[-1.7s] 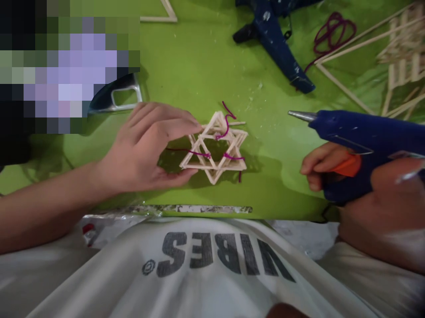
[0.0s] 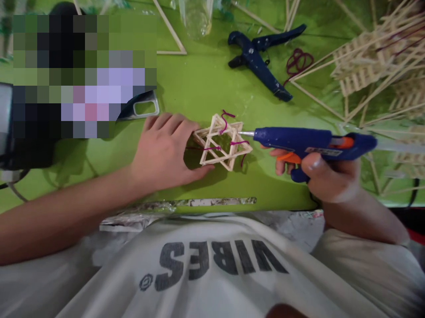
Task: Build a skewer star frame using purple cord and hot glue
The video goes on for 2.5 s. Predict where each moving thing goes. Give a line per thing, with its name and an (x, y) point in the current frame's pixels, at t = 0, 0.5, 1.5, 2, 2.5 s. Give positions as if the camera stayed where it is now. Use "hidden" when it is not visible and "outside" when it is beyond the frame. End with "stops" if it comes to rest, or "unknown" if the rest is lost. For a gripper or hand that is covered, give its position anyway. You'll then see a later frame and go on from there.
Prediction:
blue hot glue gun: (309, 146) (305, 155) (297, 171) stops

